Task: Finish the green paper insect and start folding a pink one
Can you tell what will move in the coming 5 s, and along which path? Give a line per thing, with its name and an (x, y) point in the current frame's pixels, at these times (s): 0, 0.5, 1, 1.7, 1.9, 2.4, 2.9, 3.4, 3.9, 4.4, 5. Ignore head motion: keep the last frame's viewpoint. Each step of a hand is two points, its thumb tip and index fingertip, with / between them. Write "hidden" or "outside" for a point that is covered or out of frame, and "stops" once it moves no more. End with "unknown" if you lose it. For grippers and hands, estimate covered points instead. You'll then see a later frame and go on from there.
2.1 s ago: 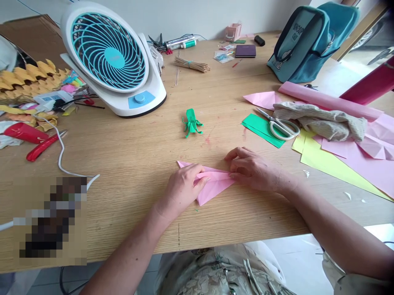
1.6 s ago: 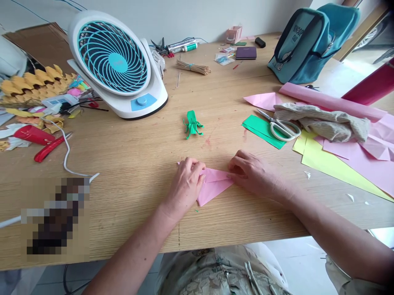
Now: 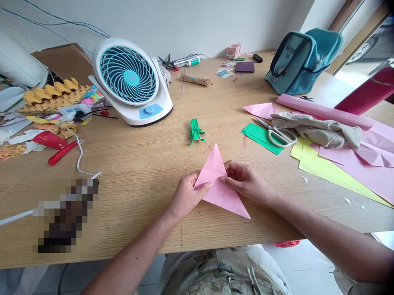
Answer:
pink folded origami paper: (218, 185) (217, 185) (227, 188) (225, 179) (223, 180) (221, 187) (226, 196) (226, 196) (224, 189) (227, 180) (223, 195)
left hand: (213, 183)/(215, 181) (210, 179)/(208, 178) (205, 187)/(214, 181) (212, 179)/(215, 176) (214, 181)/(218, 180) (215, 183)/(215, 189) (218, 187)/(211, 198) (219, 185)/(211, 198) (214, 181)/(212, 192) (213, 180)/(209, 194) (217, 184)/(209, 193)
right hand: (220, 181)/(220, 179) (220, 175)/(224, 176) (228, 172)/(229, 181) (229, 166)/(222, 163) (224, 171)/(225, 175) (219, 181)/(219, 181) (217, 185)/(223, 187) (218, 184)/(227, 187) (222, 172)/(220, 182) (226, 165)/(235, 178) (217, 181)/(223, 189)

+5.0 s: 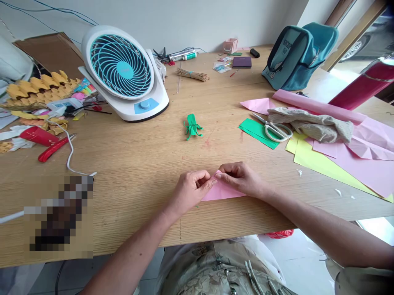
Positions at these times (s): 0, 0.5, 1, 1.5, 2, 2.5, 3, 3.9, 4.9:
pink folded origami paper: (221, 188) (206, 172) (205, 169) (206, 170) (210, 180) (214, 184) (210, 180) (222, 174) (216, 163)
left hand: (215, 179)/(207, 187) (199, 166)/(192, 179) (197, 165)/(196, 172) (199, 167)/(198, 169) (205, 174)/(207, 168) (210, 178)/(212, 172) (206, 174)/(206, 173) (207, 174)/(207, 178) (208, 174)/(207, 176)
right hand: (215, 175)/(221, 183) (222, 166)/(223, 166) (222, 168)/(226, 165) (221, 169)/(225, 169) (219, 169)/(222, 173) (221, 168)/(225, 172) (221, 170)/(222, 173) (224, 163)/(226, 169) (219, 173)/(222, 173)

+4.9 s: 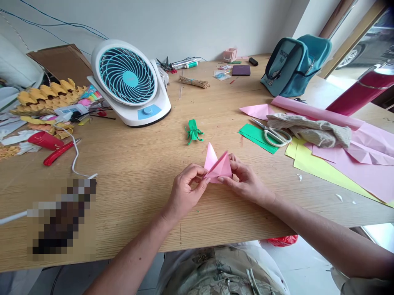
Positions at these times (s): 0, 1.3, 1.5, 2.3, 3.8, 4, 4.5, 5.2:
pink folded origami paper: (217, 167) (221, 179) (222, 179) (227, 177) (221, 179) (222, 180) (224, 177) (225, 173)
left hand: (209, 178)/(208, 180) (209, 188)/(213, 190) (207, 188)/(215, 188) (219, 194)/(222, 180) (217, 190)/(219, 175) (217, 190)/(220, 173) (215, 183)/(217, 173) (212, 177)/(216, 171)
right hand: (220, 176)/(222, 177) (228, 172)/(227, 176) (229, 172)/(221, 169) (229, 169)/(230, 171) (231, 187)/(225, 184) (232, 186)/(228, 185) (238, 170)/(240, 172) (235, 166)/(234, 154)

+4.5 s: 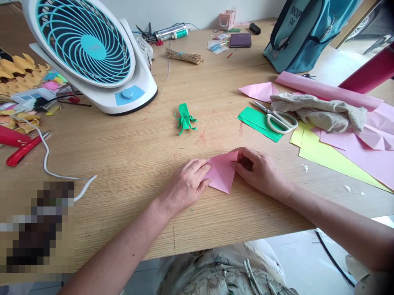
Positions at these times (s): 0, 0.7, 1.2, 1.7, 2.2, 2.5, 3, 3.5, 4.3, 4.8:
left hand: (211, 179)/(213, 168) (207, 172)/(212, 165) (207, 171)/(211, 164) (208, 171)/(213, 162) (207, 170)/(213, 162) (207, 170)/(213, 162) (206, 170)/(212, 163) (209, 170)/(213, 162) (206, 170)/(214, 159) (205, 173)/(220, 163)
right hand: (236, 164)/(239, 165) (233, 158)/(232, 144) (234, 155)/(234, 142) (230, 172)/(223, 172) (231, 177)/(224, 177) (232, 178)/(227, 179) (235, 181)/(229, 181) (235, 183)/(230, 183) (234, 183)/(231, 184) (242, 178)/(240, 182)

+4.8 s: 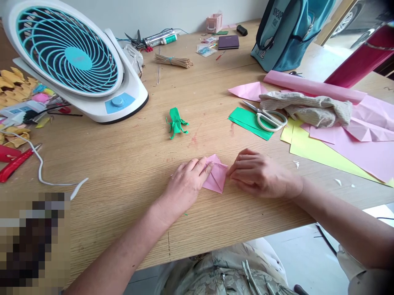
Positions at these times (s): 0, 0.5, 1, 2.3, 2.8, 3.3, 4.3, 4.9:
pink folded origami paper: (215, 174) (214, 174) (216, 175) (215, 174) (212, 173) (203, 177) (193, 176) (195, 176)
left hand: (198, 176)/(213, 165) (197, 177)/(214, 164) (197, 179)/(215, 168) (200, 178)/(211, 168) (198, 177)/(207, 173) (204, 173)/(201, 177) (185, 160)/(191, 157) (207, 182)/(180, 141)
right hand: (234, 179)/(233, 184) (229, 178)/(217, 168) (234, 175)/(222, 169) (229, 168)/(223, 169) (227, 161)/(222, 162) (215, 177)/(202, 170) (207, 182)/(207, 177) (205, 180)/(208, 180)

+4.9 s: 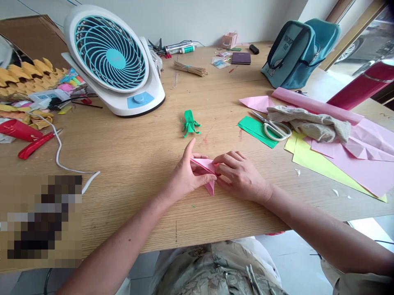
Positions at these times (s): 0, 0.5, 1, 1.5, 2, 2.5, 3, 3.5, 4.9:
pink folded origami paper: (206, 171) (200, 171) (203, 173) (212, 176) (214, 176) (214, 175) (214, 174) (213, 172) (213, 170)
left hand: (217, 177)/(195, 139) (193, 169)/(190, 144) (190, 165)/(196, 154) (197, 172)/(198, 173) (192, 167)/(194, 171) (190, 166)/(194, 167) (209, 181)/(213, 178) (206, 179)/(211, 177) (197, 183)/(213, 174)
right hand: (215, 176)/(217, 176) (206, 175)/(206, 177) (208, 173)/(209, 174) (216, 176)/(217, 174) (221, 167)/(224, 171) (224, 164)/(222, 164) (223, 164)/(224, 164) (224, 164)/(228, 167) (225, 161)/(228, 163)

